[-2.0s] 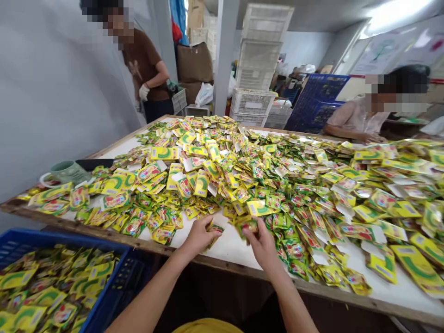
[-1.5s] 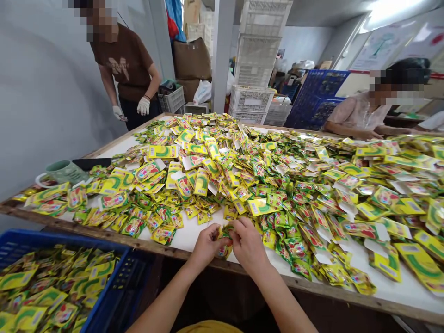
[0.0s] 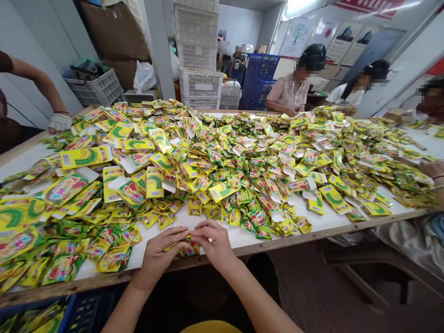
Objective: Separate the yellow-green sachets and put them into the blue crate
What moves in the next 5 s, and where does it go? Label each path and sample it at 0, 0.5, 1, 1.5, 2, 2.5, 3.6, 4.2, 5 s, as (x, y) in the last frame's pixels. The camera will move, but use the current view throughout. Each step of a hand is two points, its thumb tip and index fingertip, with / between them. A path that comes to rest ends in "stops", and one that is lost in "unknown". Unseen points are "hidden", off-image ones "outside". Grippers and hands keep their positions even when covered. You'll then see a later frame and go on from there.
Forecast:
small yellow-green carton: (222, 191) (222, 191) (222, 191) (220, 200) (196, 234) (192, 238) (195, 241) (197, 242) hidden
bunch of green sachets: (258, 219) (260, 221) (234, 220) (248, 224) (205, 217) (190, 222) hidden hidden hidden
bunch of yellow sachets: hidden hidden hidden hidden hidden hidden hidden (289, 225) (264, 230)
right hand: (192, 240)/(188, 234) (255, 215)/(261, 217) (228, 216)/(237, 218) (245, 221)/(246, 218) (206, 217)/(204, 213) (197, 220)/(194, 218) (195, 224)/(194, 223) (283, 225)/(288, 223) (264, 229)/(261, 224)

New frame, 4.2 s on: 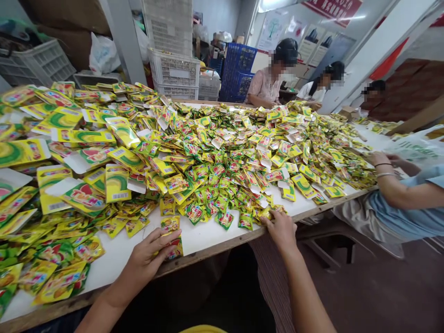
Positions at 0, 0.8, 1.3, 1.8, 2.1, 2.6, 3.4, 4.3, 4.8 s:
small yellow-green carton: hidden (181, 183) (166, 184) (178, 225) (185, 223) (182, 232) (177, 243) (172, 246) hidden
bunch of yellow sachets: (267, 215) (244, 222) (246, 221) (185, 206) (190, 214) (173, 224) hidden hidden hidden
right hand: (261, 216)/(266, 213) (244, 222)/(241, 216) (244, 221)/(249, 222) (181, 209)/(187, 202) (188, 215)/(187, 212) (176, 225)/(175, 225) (177, 242)/(178, 237) (181, 240)/(172, 235) (223, 220)/(233, 216)

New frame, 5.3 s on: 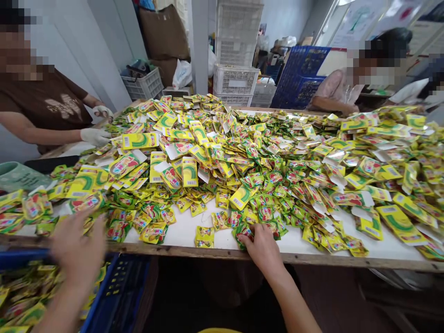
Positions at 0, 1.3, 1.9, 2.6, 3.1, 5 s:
small yellow-green carton: (242, 196) (216, 219) (249, 234) (250, 237) (245, 236) hidden
bunch of green sachets: (245, 234) (226, 214) (250, 220) hidden hidden hidden
right hand: (242, 235)/(249, 232) (232, 210)/(224, 208) (251, 216)/(248, 217) (265, 226)/(259, 225) (251, 231)/(249, 225) (240, 231)/(238, 222)

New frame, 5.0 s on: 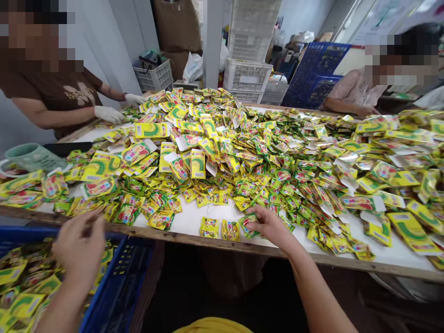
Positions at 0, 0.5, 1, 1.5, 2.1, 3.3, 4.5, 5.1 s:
small yellow-green carton: (198, 164) (200, 164) (233, 215) (250, 224) (239, 227) (235, 227) (235, 231) (198, 215)
bunch of green sachets: (248, 226) (231, 232) (258, 209) (258, 215) (242, 214) hidden hidden hidden
right hand: (244, 225)/(243, 216) (238, 234)/(228, 223) (255, 207)/(256, 201) (258, 216)/(253, 212) (246, 210)/(246, 215) (241, 211)/(236, 211) (266, 234)/(259, 223) (249, 210)/(260, 209)

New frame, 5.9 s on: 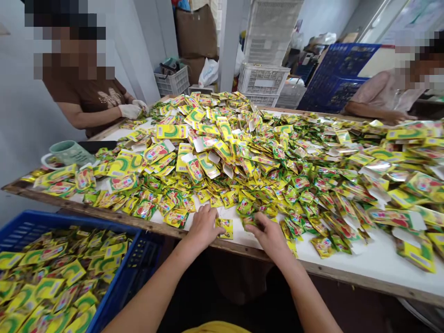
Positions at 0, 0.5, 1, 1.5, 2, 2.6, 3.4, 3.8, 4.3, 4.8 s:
small yellow-green carton: (184, 157) (184, 157) (184, 160) (241, 231) (243, 233) (243, 232) (241, 229) (241, 232) (244, 229) (246, 233)
bunch of yellow-green sachets: (251, 223) (231, 225) (241, 224) (248, 215) (245, 217) (245, 217) hidden hidden hidden hidden
left hand: (222, 229)/(218, 219) (225, 221)/(232, 212) (204, 179)/(200, 179) (241, 231)/(243, 225) (251, 232)/(250, 222) (248, 231)/(248, 225) (240, 230)/(243, 220) (240, 236)/(241, 215) (240, 214)/(239, 207) (241, 231)/(247, 223)
right hand: (248, 226)/(246, 221) (234, 230)/(228, 220) (239, 224)/(239, 220) (254, 220)/(246, 219) (255, 225)/(246, 221) (251, 221)/(249, 223) (247, 222)/(246, 227) (245, 228)/(242, 226) (245, 215)/(242, 214) (250, 230)/(243, 225)

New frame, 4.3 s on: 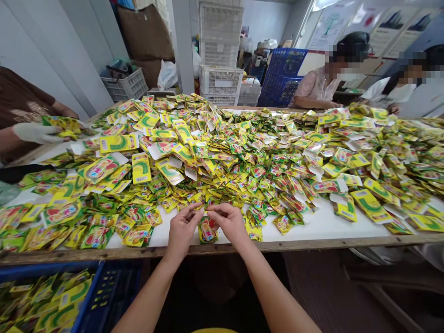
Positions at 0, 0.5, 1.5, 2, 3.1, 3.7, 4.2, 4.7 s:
small yellow-green carton: hidden hidden hidden hidden hidden hidden (227, 162) (198, 180)
bunch of green sachets: hidden hidden (265, 216) (266, 216) (269, 230) (269, 228) (272, 226) (220, 185)
left hand: (204, 213)/(203, 206) (207, 229)/(211, 220) unknown
right hand: (207, 213)/(207, 212) (212, 227)/(206, 224) (270, 219)/(262, 207) (262, 219)/(265, 209) (277, 232)/(265, 227) (272, 228)/(268, 226) (274, 225)/(271, 221) (220, 189)/(222, 189)

